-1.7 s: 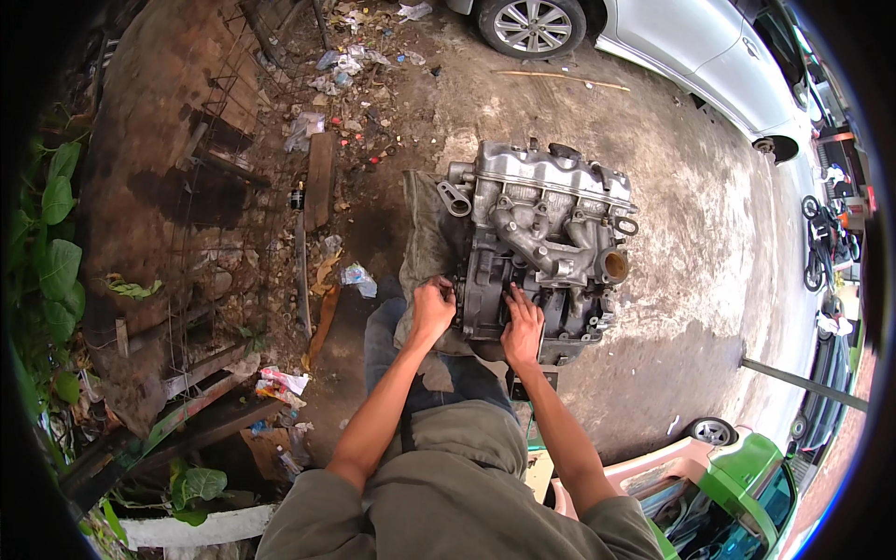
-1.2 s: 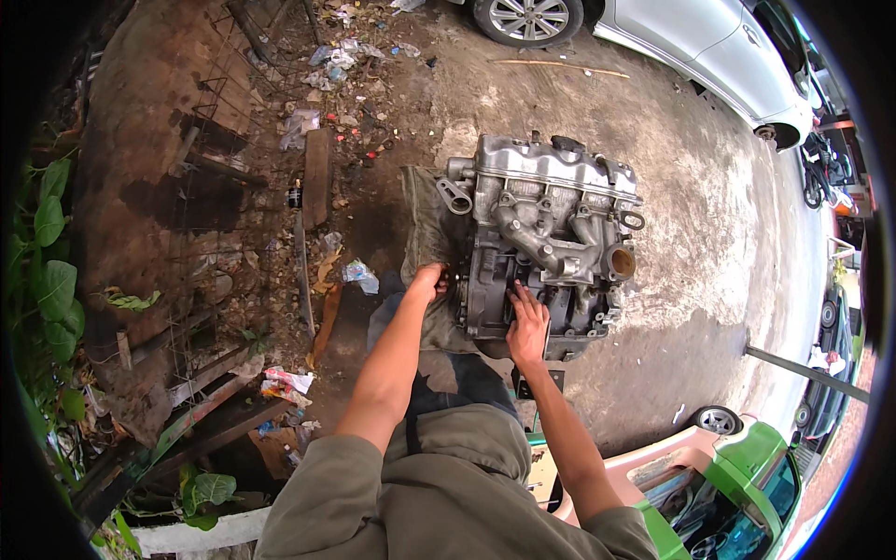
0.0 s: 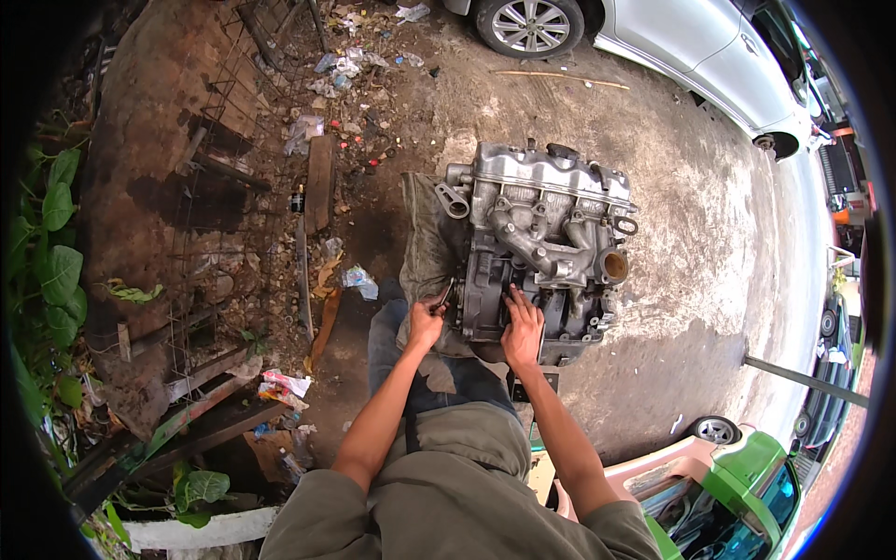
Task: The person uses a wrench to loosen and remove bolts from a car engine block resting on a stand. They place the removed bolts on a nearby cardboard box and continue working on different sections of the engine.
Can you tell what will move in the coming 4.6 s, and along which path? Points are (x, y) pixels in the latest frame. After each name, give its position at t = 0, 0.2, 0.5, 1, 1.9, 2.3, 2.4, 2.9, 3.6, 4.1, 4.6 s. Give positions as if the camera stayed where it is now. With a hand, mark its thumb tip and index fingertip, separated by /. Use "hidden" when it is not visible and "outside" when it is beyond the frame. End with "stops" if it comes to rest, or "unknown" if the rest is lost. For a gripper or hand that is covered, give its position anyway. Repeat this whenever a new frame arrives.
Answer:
small steel combination wrench: (444, 294) (447, 297) (449, 293) (446, 259) (447, 300) (441, 293) (444, 294) (446, 297) (447, 275) (439, 283) (438, 312)
left hand: (442, 307)/(447, 295) (440, 309)/(446, 297) (443, 308)/(448, 294) (446, 252)/(446, 257) (444, 309)/(445, 296) (437, 306)/(439, 294) (440, 307)/(440, 296) (442, 313)/(443, 305) (446, 276)/(445, 271) (434, 266)/(435, 275) (431, 317)/(434, 316)

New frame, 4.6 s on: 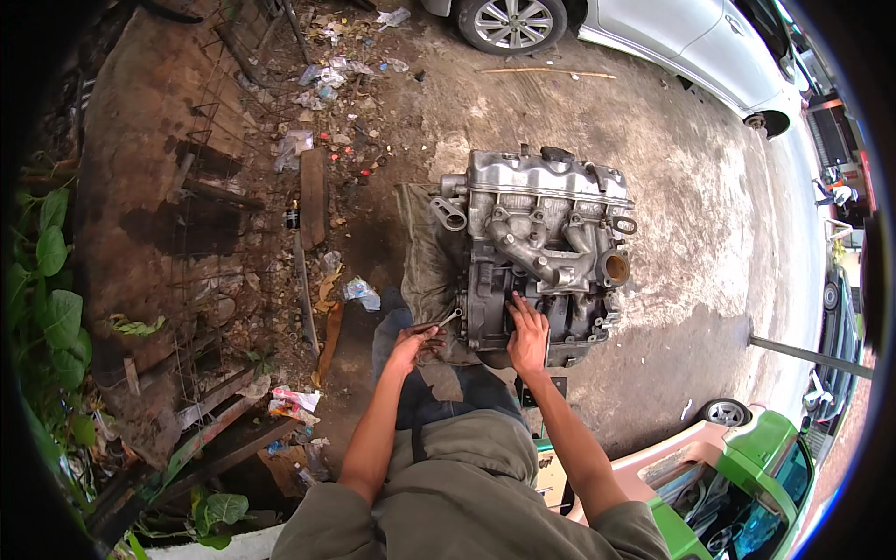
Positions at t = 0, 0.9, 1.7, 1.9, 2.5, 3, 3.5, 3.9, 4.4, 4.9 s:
small steel combination wrench: (442, 322) (448, 303) (449, 303) (446, 294) (432, 296) (439, 292) (439, 288) (427, 311) (411, 332) (394, 371)
dark engine bolt: hidden hidden hidden hidden hidden (455, 296) (452, 292) (442, 310) (434, 329) (414, 375)
left hand: (435, 327)/(438, 325) (443, 316)/(442, 307) (447, 317)/(445, 302) (445, 294)/(442, 290) (422, 283)/(427, 285) (458, 297)/(454, 287) (451, 287)/(448, 283) (443, 311)/(441, 306) (434, 336)/(430, 322) (407, 376)/(409, 367)
right hand: (520, 332)/(510, 304) (520, 328)/(511, 304) (518, 331)/(510, 304) (518, 331)/(510, 304) (518, 329)/(509, 304) (519, 328)/(511, 304) (519, 328)/(511, 303) (515, 328)/(510, 302) (445, 338)/(445, 328) (429, 387)/(434, 376)

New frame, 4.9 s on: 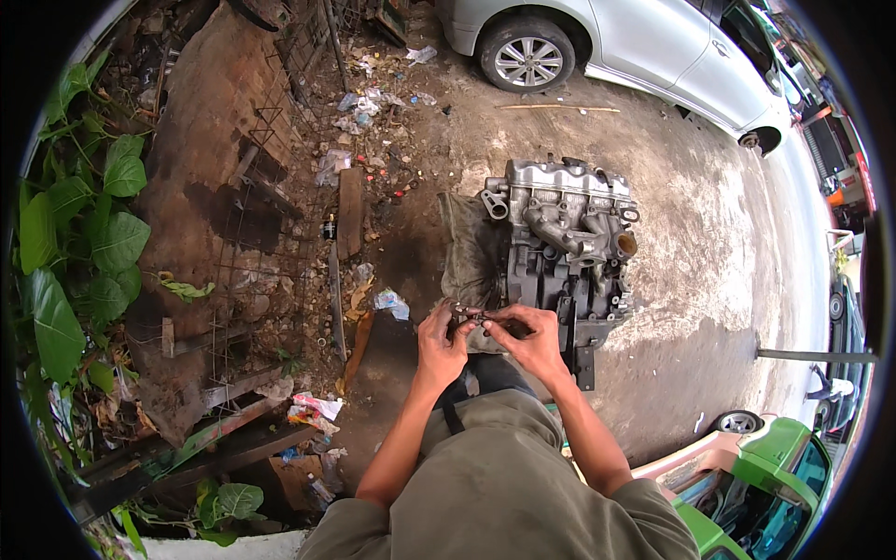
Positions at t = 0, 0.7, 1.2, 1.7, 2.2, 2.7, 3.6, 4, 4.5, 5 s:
small steel combination wrench: (456, 316) (503, 335) (620, 357) (647, 362) (654, 352) (657, 349) (698, 389) (688, 415) (622, 473) (574, 500)
dark engine bolt: (475, 318) (540, 343) (666, 357) (698, 367) (701, 352) (707, 348) (736, 380) (720, 411) (642, 474) (576, 502)
left hand: (467, 321)/(470, 312) (501, 341)/(515, 330) (618, 357)/(626, 348) (665, 358)/(657, 355) (673, 350)/(665, 343) (675, 343)/(664, 344) (709, 377)/(703, 378) (699, 404)/(694, 404) (631, 461)/(625, 463) (572, 491)/(570, 493)
right hand: (489, 325)/(493, 317) (532, 346)/(537, 336) (642, 334)/(635, 346) (672, 359)/(665, 341) (672, 344)/(670, 336) (684, 340)/(677, 337) (712, 341)/(708, 344) (698, 400)/(691, 393) (632, 456)/(627, 451) (577, 467)/(573, 464)

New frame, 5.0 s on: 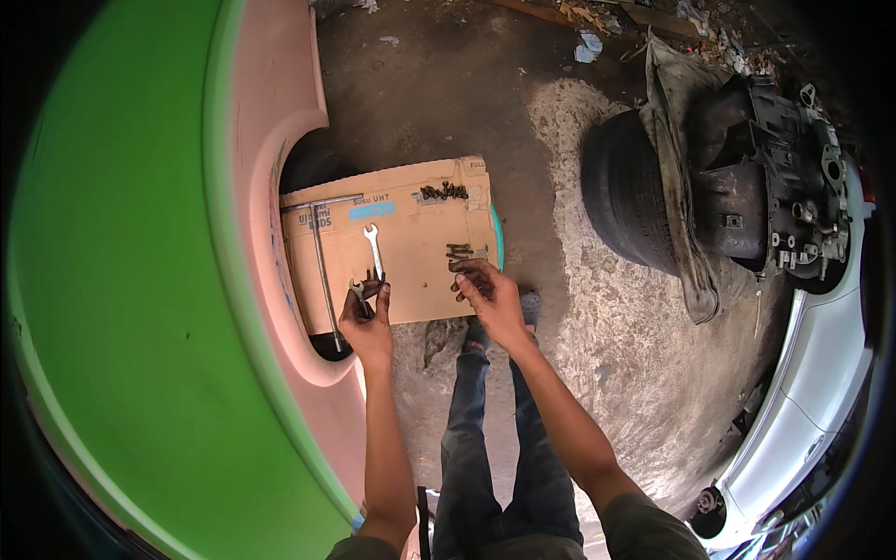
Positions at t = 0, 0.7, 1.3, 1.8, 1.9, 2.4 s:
small steel combination wrench: (361, 298) (354, 294) (342, 287) (377, 300) (423, 298) (742, 237)
dark engine bolt: (378, 284) (363, 282) (367, 270) stops
left hand: (386, 287)/(379, 285) (366, 289)/(359, 280) (356, 280)/(351, 273) (385, 288)/(386, 283) (432, 286)/(435, 284) (759, 234)/(745, 238)
right hand: (457, 277)/(455, 271) (433, 288)/(429, 281) (476, 289)/(471, 282) (510, 282)/(504, 273) (538, 276)/(530, 265) (783, 299)/(775, 281)

